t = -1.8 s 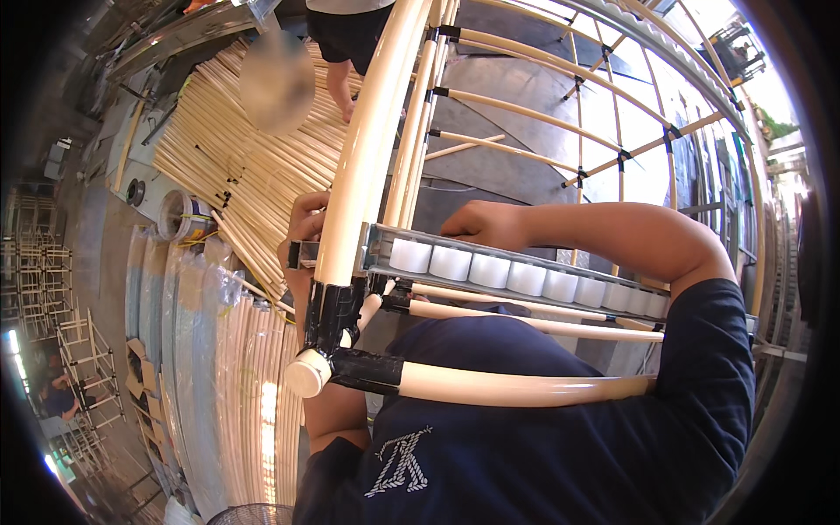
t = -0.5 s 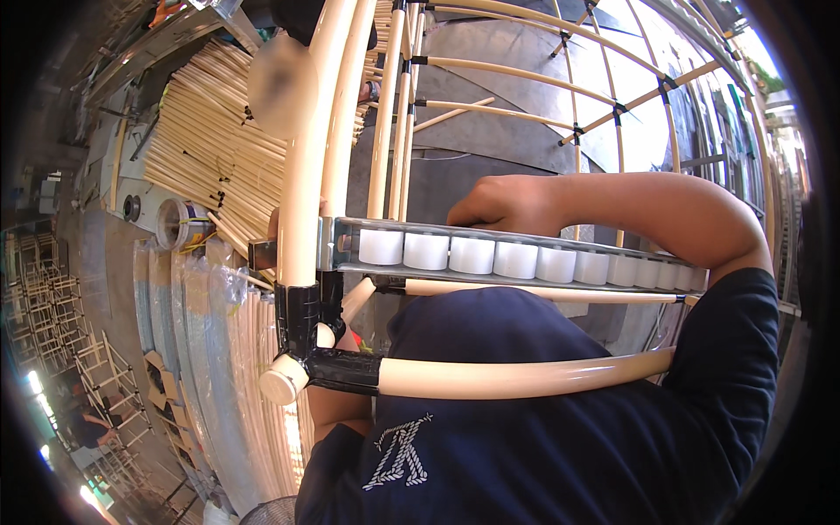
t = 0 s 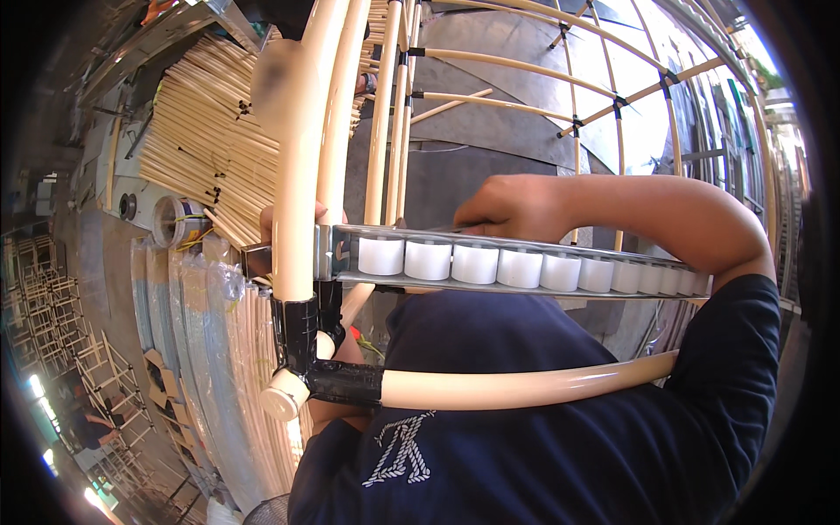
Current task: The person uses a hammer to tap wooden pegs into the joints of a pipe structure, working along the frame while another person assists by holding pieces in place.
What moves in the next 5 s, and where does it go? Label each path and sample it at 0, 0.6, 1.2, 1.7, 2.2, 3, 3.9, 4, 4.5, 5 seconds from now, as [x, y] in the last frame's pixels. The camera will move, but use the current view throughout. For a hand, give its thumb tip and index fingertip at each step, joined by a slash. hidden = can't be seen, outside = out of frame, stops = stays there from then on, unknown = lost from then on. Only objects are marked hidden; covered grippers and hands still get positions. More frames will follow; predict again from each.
metal hammer: hidden [420, 205] [422, 214] [417, 208] [452, 118] [411, 50] [430, 253] [432, 213] [472, 204] [508, 141]
short square metal tube: [257, 261] [263, 259] [273, 253] [271, 256] [210, 274] [270, 237] [303, 268] [313, 244] [331, 224] [334, 227]
left hand: [302, 249]/[308, 196] [278, 253]/[294, 200] [286, 257]/[305, 206] [277, 263]/[301, 213] [179, 293]/[206, 238] [337, 209]/[310, 220] [359, 276]/[322, 249] [369, 260]/[330, 224] [351, 274]/[356, 240] [351, 269]/[350, 244]
right hand: [466, 242]/[476, 236] [501, 214]/[483, 181] [454, 225]/[441, 190] [450, 221]/[445, 198] [511, 168]/[509, 152] [579, 179]/[553, 144] [556, 288]/[535, 227] [561, 272]/[536, 216] [567, 277]/[543, 210] [606, 282]/[563, 184]

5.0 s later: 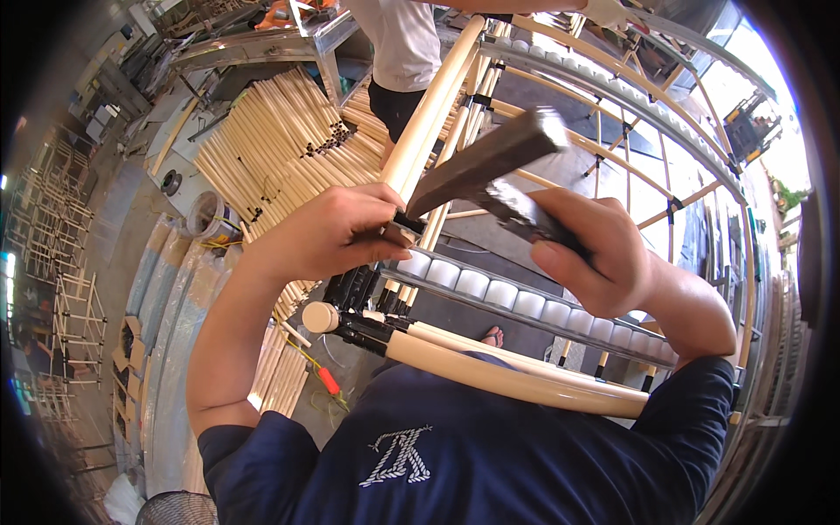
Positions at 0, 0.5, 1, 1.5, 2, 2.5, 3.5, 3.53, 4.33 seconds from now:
metal hammer: [499, 186] [521, 208] [588, 186] [515, 198] [533, 188] [600, 144] [501, 193] [520, 186] [506, 202]
right hand: [538, 256]/[522, 213] [546, 287]/[531, 218] [571, 271]/[549, 212] [549, 269]/[530, 214] [554, 275]/[539, 230] [562, 259]/[544, 221] [536, 268]/[532, 240] [553, 267]/[545, 239] [547, 276]/[537, 242]

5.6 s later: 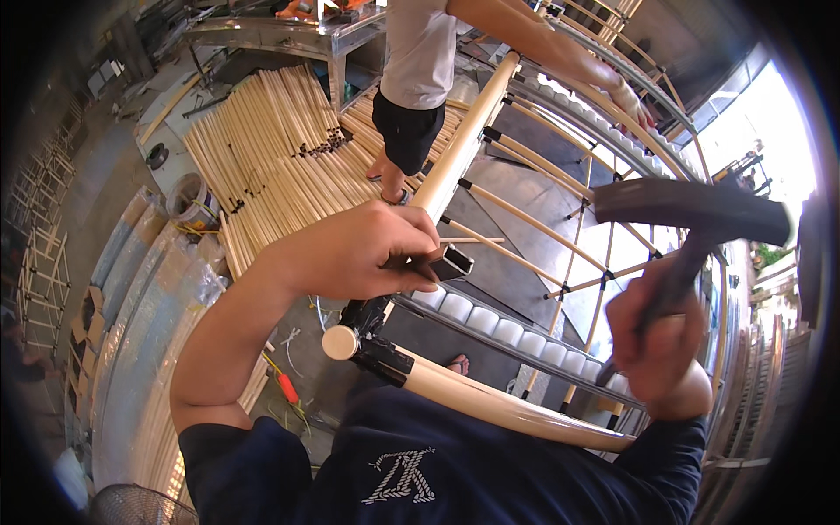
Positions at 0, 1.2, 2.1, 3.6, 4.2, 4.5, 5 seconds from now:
metal hammer: [692, 236] [555, 253] [595, 259] [558, 368] [551, 364] [576, 374] [722, 462]
short square metal tube: [440, 264] [447, 263] [437, 263] [335, 238] [305, 209] [302, 157] [700, 283]
left hand: [426, 291]/[413, 273] [428, 291]/[416, 267] [421, 290]/[423, 266] [314, 226]/[345, 223] [295, 204]/[315, 204] [303, 140]/[309, 138] [692, 305]/[682, 290]
right hand: [602, 329]/[600, 296] [575, 345]/[587, 329] [603, 328]/[589, 332] [581, 425]/[580, 416] [550, 420]/[549, 399] [561, 415]/[556, 385] [658, 511]/[697, 468]

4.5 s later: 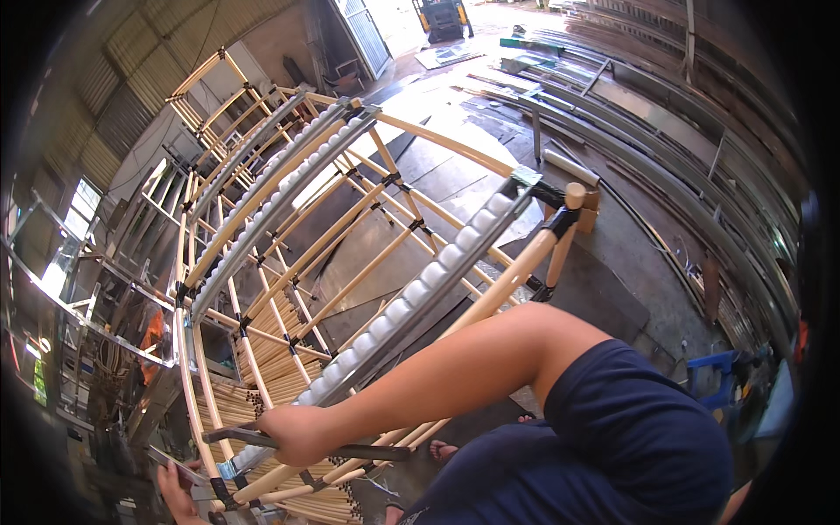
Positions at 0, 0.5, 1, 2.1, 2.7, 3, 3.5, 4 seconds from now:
metal hammer: [249, 438] [283, 376] [680, 240] [497, 157] [391, 141] [397, 142] [411, 145] [414, 156]
short square metal tube: [176, 465] [259, 274] [477, 169] [386, 152] [396, 160] [309, 143] [333, 144] [337, 141]
left hand: [168, 462]/[172, 457] [273, 287]/[272, 286] [489, 173]/[487, 168] [410, 155]/[406, 171] [410, 147]/[408, 166] [320, 140]/[325, 153] [334, 142]/[332, 144] [338, 145]/[334, 143]
right hand: [287, 453]/[275, 442] [420, 442]/[353, 376] [656, 265]/[653, 262] [529, 175]/[518, 168] [435, 137]/[419, 132] [440, 137]/[418, 132] [449, 139]/[425, 133] [451, 139]/[427, 131]

